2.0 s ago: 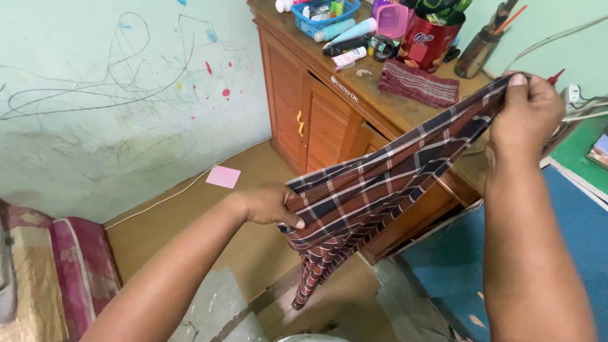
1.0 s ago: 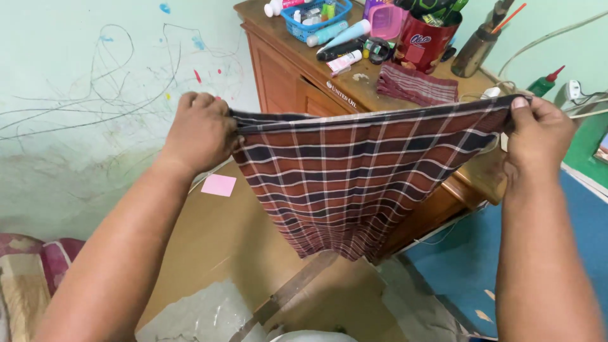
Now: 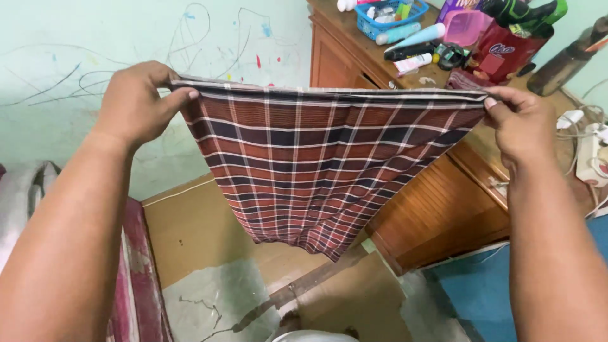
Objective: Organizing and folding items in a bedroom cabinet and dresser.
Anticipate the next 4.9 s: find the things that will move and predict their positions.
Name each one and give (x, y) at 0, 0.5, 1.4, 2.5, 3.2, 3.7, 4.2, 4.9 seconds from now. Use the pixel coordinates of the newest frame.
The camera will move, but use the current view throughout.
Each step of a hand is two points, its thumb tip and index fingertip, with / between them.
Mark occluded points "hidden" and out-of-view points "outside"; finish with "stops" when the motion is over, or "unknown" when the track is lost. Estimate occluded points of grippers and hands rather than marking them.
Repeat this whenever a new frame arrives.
maroon and navy plaid sarong: (309, 161) (340, 170) (332, 167) (355, 149) (333, 149) (345, 158) (326, 148) (345, 201)
left hand: (196, 98)/(178, 92) (227, 113)/(216, 105) (194, 56)/(186, 26) (188, 78)/(222, 80) (232, 129)/(244, 121) (210, 100)/(224, 93) (200, 103)/(214, 93) (260, 140)/(265, 139)
right hand: (487, 102)/(486, 92) (524, 112)/(521, 101) (501, 150)/(504, 135) (506, 137)/(500, 99) (436, 159)/(431, 146) (512, 137)/(482, 127) (475, 158)/(463, 139) (453, 171)/(452, 158)

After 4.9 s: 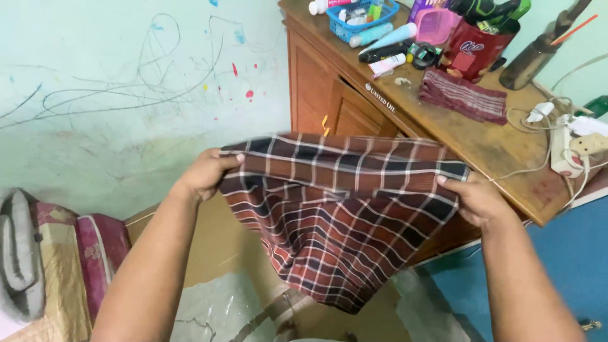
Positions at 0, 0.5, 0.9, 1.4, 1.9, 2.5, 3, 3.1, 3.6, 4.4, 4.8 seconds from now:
maroon and navy plaid sarong: (337, 209) (342, 185) (335, 148) (328, 166) (323, 167) (304, 159) (292, 158) (293, 165) (306, 155) (302, 142) (304, 150)
left hand: (243, 151)/(248, 149) (223, 127)/(235, 132) (209, 92)/(223, 93) (199, 101)/(211, 90) (189, 101)/(199, 92) (163, 86)/(162, 87) (139, 98)/(138, 96) (145, 104)/(143, 102) (169, 102)/(170, 85) (159, 82)/(158, 71) (159, 94)/(155, 91)
right hand: (445, 170)/(443, 156) (463, 149)/(458, 141) (481, 130)/(477, 113) (470, 131)/(462, 115) (463, 113)/(459, 93) (444, 104)/(445, 79) (426, 97)/(422, 82) (426, 100)/(422, 88) (448, 99)/(442, 79) (454, 76)/(451, 63) (450, 77)/(443, 68)

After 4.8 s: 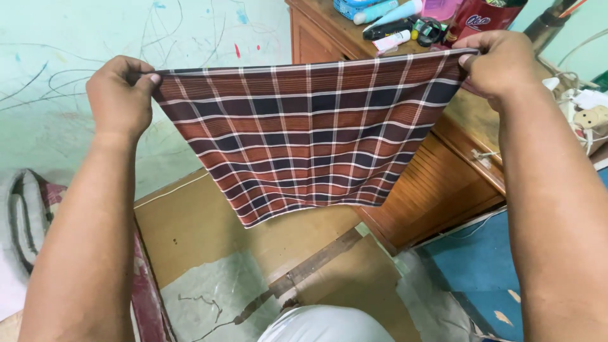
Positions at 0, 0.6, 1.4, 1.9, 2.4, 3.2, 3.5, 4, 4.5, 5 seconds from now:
maroon and navy plaid sarong: (306, 136) (302, 135) (316, 176) (318, 162) (337, 203) (337, 193) (348, 191) (382, 177) (356, 148) (337, 150)
left hand: (153, 76)/(149, 74) (141, 87)/(133, 81) (198, 115)/(208, 106) (303, 115)/(313, 110) (328, 142)/(338, 133) (353, 128)/(348, 101) (362, 132)/(360, 96) (318, 166)/(312, 151) (312, 112)/(303, 102) (296, 88)/(285, 62)
right hand: (461, 57)/(454, 48) (473, 68)/(472, 57) (423, 87)/(422, 81) (338, 111)/(338, 107) (346, 135)/(344, 131) (362, 126)/(353, 123) (374, 120)/(368, 119) (451, 98)/(447, 96) (459, 98)/(455, 96) (440, 78)/(439, 75)

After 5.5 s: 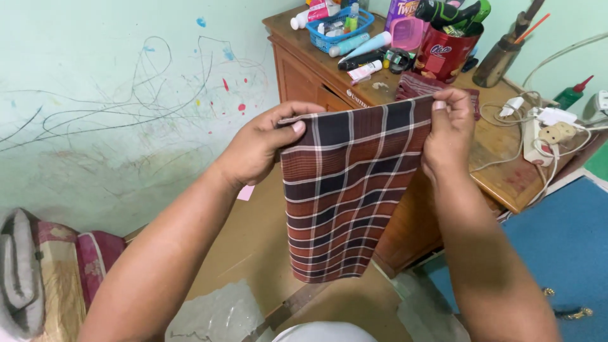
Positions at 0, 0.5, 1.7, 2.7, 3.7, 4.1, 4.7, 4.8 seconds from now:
maroon and navy plaid sarong: (347, 190) (312, 184) (339, 215) (447, 293) outside outside outside outside
left hand: (304, 129)/(320, 117) (279, 94)/(299, 79) (288, 160)/(301, 162) (410, 197)/(423, 200) outside outside outside outside
right hand: (434, 105)/(440, 98) (379, 166)/(374, 143) (407, 168)/(392, 164) (538, 335)/(604, 283) outside outside outside outside

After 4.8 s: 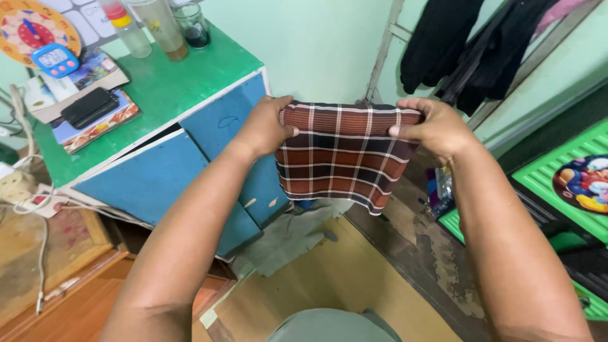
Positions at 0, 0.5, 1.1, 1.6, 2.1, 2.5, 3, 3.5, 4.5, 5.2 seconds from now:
maroon and navy plaid sarong: (342, 152) (335, 158) (344, 144) (430, 206) (550, 209) outside outside outside outside outside
left hand: (296, 128)/(292, 96) (288, 126)/(286, 104) (279, 99)/(269, 75) (455, 197)/(426, 124) (544, 176)/(566, 140) outside outside outside outside outside
right hand: (394, 128)/(395, 106) (393, 136)/(391, 119) (430, 103)/(433, 93) (428, 111)/(430, 105) outside outside outside outside outside outside

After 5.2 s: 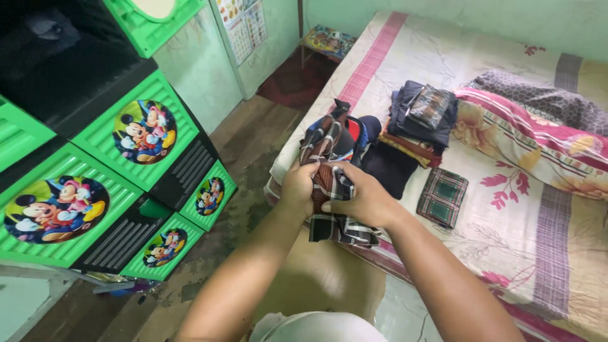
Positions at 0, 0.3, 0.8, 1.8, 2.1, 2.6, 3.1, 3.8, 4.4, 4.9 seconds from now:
maroon and navy plaid sarong: (328, 181) (357, 198) (357, 184) (417, 211) (414, 205) (402, 190) (404, 197) (394, 196) (393, 199) (389, 198)
left hand: (317, 165)/(320, 146) (354, 182)/(359, 172) (250, 182)/(267, 176) (324, 170)/(335, 168) (356, 144)/(367, 138) (355, 189)/(366, 171) (334, 175)/(345, 171) (349, 180)/(352, 166) stops
right hand: (327, 206)/(324, 168) (363, 178)/(358, 171) (474, 136)/(473, 127) (516, 236)/(519, 230) (504, 231)/(518, 226) (448, 242)/(461, 226) (467, 252)/(465, 249) (431, 230)/(442, 225) (464, 212)/(469, 218) (419, 226)/(442, 214)

